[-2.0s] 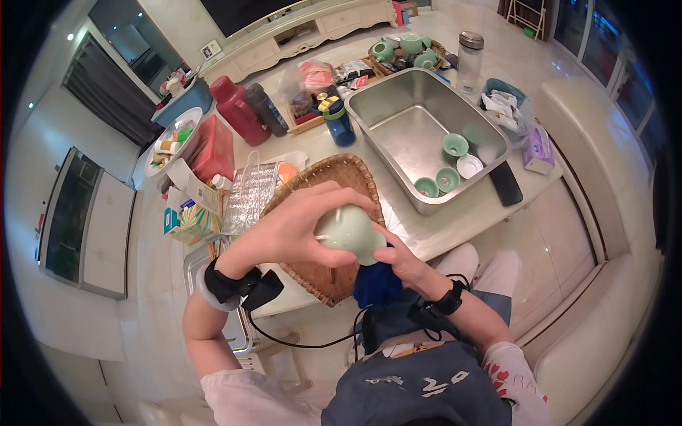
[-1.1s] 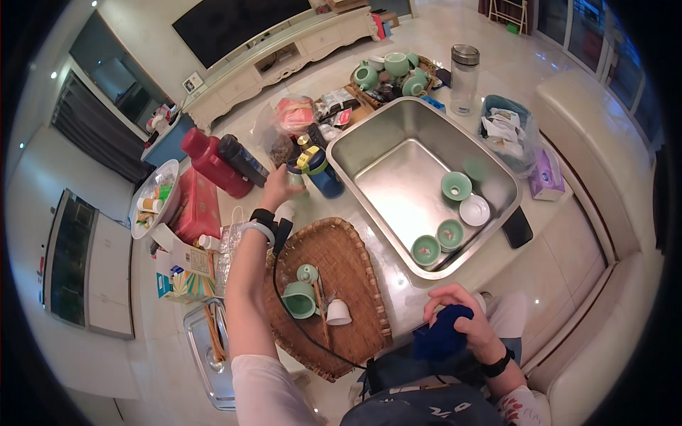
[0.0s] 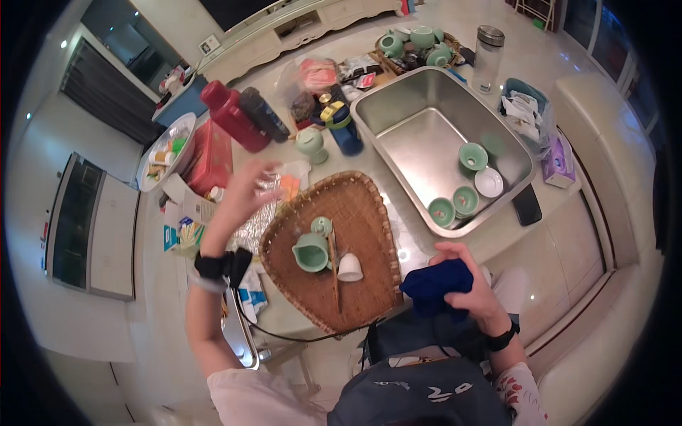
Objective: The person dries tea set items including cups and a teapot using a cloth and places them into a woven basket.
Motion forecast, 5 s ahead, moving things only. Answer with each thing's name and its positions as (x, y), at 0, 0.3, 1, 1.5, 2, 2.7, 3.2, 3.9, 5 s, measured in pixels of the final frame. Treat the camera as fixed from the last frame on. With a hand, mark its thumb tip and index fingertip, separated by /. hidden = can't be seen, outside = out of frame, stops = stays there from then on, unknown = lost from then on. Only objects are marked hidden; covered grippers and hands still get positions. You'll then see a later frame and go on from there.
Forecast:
dark blue cloth: (437, 284) (433, 300) (414, 296) (408, 294) (396, 291) (381, 252) (410, 259) (402, 288) (412, 337)
green ceramic pitcher: (310, 252) (312, 256) (299, 230) (287, 216) (283, 215) (356, 287) (388, 284) (368, 276) (386, 317)
left hand: (285, 198)/(277, 164) (313, 272)/(307, 238) (283, 243)/(286, 212) (278, 222)/(270, 201) (282, 223)/(271, 197) (356, 278)/(361, 262) (376, 281)/(384, 263) (391, 301)/(359, 258) (395, 346)/(390, 287)
right hand: (449, 299)/(438, 249) (447, 303)/(434, 259) (423, 288)/(419, 269) (414, 284)/(410, 273) (405, 279)/(401, 270) (372, 260)/(372, 245) (408, 245)/(381, 243) (392, 272)/(391, 266) (429, 351)/(411, 332)

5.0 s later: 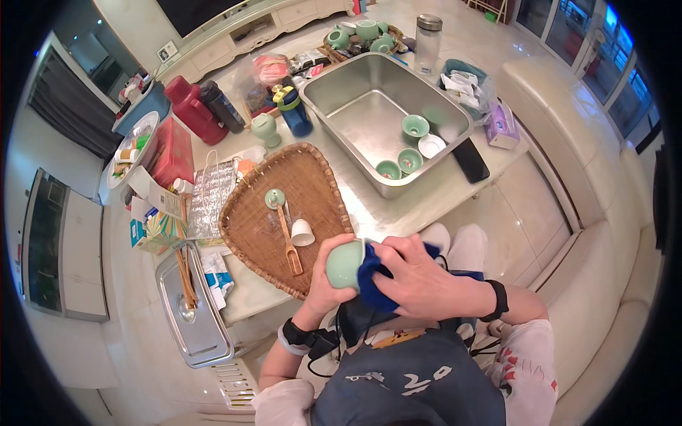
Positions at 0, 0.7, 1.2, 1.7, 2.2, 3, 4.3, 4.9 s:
dark blue cloth: (375, 279) (384, 296) (376, 243) (397, 250) (420, 243) (420, 243) (422, 234) (408, 221)
green ceramic pitcher: (347, 265) (360, 269) (334, 249) (323, 230) (423, 187) (397, 130) (390, 142) (390, 142)
small white teacup: (303, 232) (303, 232) (303, 232) (303, 232) (303, 232) (307, 233) (285, 212) (292, 237)
left hand: (360, 291)/(347, 237) (369, 296)/(366, 256) (361, 265)/(333, 220) (316, 242)/(326, 207) (425, 198)/(410, 154) (310, 247)/(314, 221) (284, 227)/(294, 197) (311, 250)/(296, 219)
right hand: (395, 292)/(372, 269) (386, 304)/(378, 294) (384, 272)/(358, 256) (405, 267)/(405, 250) (433, 166)/(421, 161) (405, 126)/(408, 131) (435, 222)/(441, 206) (413, 213)/(402, 206)

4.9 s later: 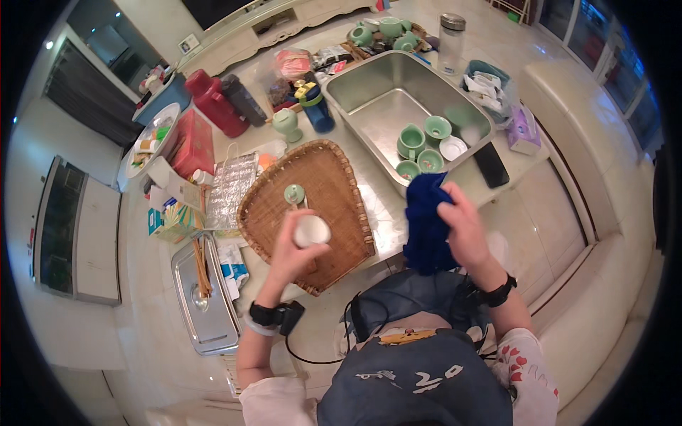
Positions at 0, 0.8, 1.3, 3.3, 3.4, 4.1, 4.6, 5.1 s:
dark blue cloth: (428, 224) (377, 241) (356, 231) (416, 250) (421, 255) (423, 261) stops
small white teacup: (311, 231) (345, 239) (347, 249) (391, 125) (419, 122) (452, 144) (439, 144) (438, 152)
left hand: (330, 246)/(317, 214) (361, 256)/(348, 218) (366, 253)/(337, 206) (378, 147)/(386, 137) (408, 140)/(414, 135) (440, 152)/(443, 151) (424, 150)/(427, 148) (422, 160)/(424, 155)
right hand: (434, 216)/(424, 208) (376, 237)/(365, 218) (350, 244)/(351, 226) (406, 246)/(413, 254) (413, 260)/(428, 266) (423, 262)/(441, 270) (423, 264)/(431, 270) (425, 262)/(424, 265)

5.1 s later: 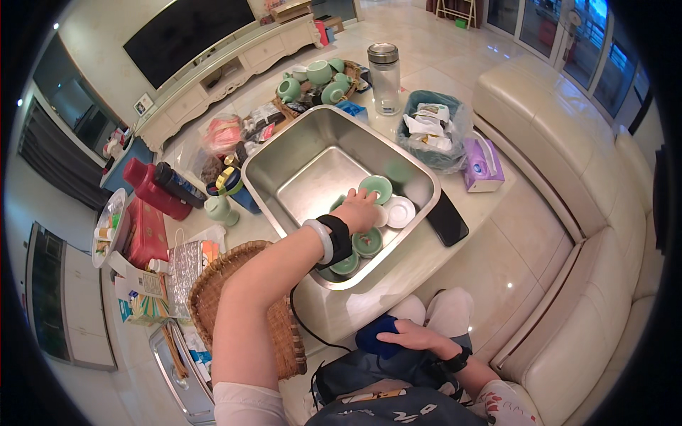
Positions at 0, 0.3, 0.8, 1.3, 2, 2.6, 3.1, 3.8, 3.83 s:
small green teapot lid: hidden hidden hidden (244, 288) (205, 283) (250, 323) (259, 315) stops
wooden tea scoop: (221, 370) (221, 370) (221, 370) (221, 370) (221, 370) (221, 370) (231, 342) (169, 355) (169, 354)
left hand: (362, 227)/(364, 219) (365, 222)/(364, 217) (345, 221)/(363, 205) (251, 299)/(239, 284) (200, 282)/(207, 269) (262, 319)/(253, 312) (263, 338)/(246, 329) (186, 357)/(182, 353) (185, 361)/(180, 357)
right hand: (378, 337)/(382, 336) (379, 335)/(376, 332) (378, 335)/(377, 330) (386, 339)/(379, 332) (408, 309)/(388, 300) (391, 315)/(374, 311) (395, 311)/(382, 310) stops

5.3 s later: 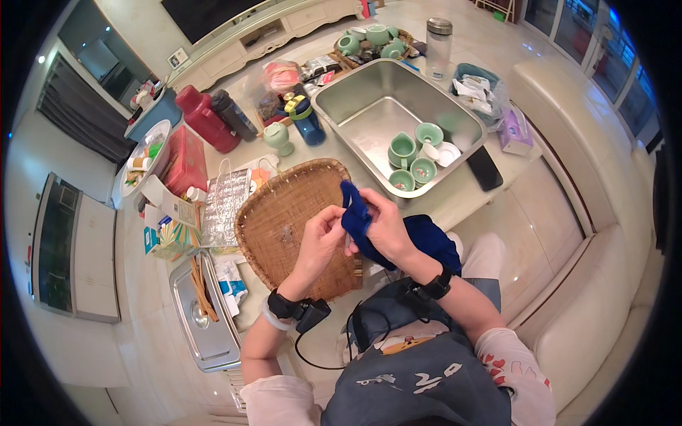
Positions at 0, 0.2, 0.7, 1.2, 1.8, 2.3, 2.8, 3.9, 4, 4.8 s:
dark blue cloth: (368, 229) (376, 227) (383, 223) (381, 229) (411, 217) (403, 221) (399, 226) (359, 244) (357, 236) (372, 241)
thin metal tea pick: (347, 229) (356, 229) (363, 220) (369, 211) hidden hidden hidden hidden hidden hidden
left hand: (346, 217)/(352, 221) (354, 221)/(361, 224) (366, 235)/(362, 232) (360, 233)/(367, 242) (213, 301)/(212, 304) (268, 254)/(257, 241) (315, 226)/(313, 220) (308, 220)/(316, 219) (313, 220)/(310, 215) (337, 244)/(331, 204)
right hand: (353, 220)/(351, 198) (364, 204)/(358, 202) (370, 203)/(367, 197) (368, 221)/(359, 211) (440, 191)/(415, 184) (428, 208)/(404, 197) (405, 223)/(391, 204) (332, 229)/(317, 213) (338, 215)/(325, 207) (330, 232)/(330, 213)

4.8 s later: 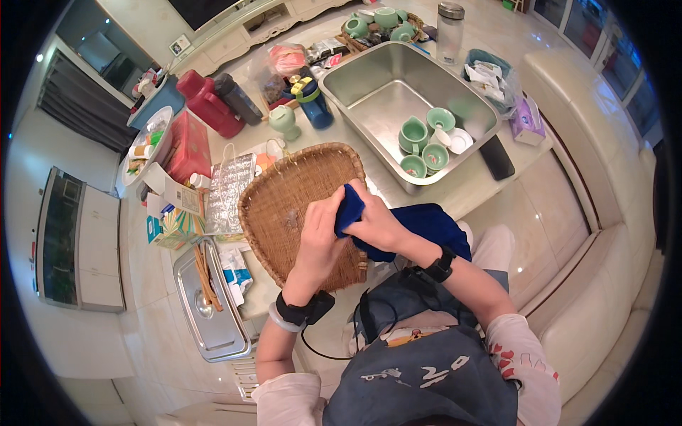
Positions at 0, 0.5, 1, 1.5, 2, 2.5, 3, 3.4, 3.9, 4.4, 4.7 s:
dark blue cloth: (384, 229) (382, 232) (384, 237) (386, 236) (418, 231) (423, 231) (419, 230) (421, 229) (415, 231) (397, 233) (399, 234)
small green teapot lid: (333, 218) (342, 221) (346, 220) (351, 221) (380, 143) (387, 158) (390, 166) (393, 162) (397, 157) hidden hidden
left hand: (347, 231)/(341, 189) (356, 234)/(335, 193) (354, 232)/(348, 195) (361, 231)/(346, 199) (379, 156)/(376, 133) (388, 154)/(392, 151) (388, 156)/(390, 152) (387, 163)/(389, 159) (340, 129)/(339, 121) (319, 236)/(318, 218) (296, 211)/(289, 203)
right hand: (340, 219)/(340, 199) (349, 220)/(344, 211) (355, 224)/(339, 212) (359, 207)/(352, 210) (384, 245)/(382, 239) (398, 256)/(388, 241) (395, 255)/(385, 238) (397, 248)/(393, 242) (401, 251)/(392, 245) (403, 231)/(383, 216) (401, 230)/(384, 217)

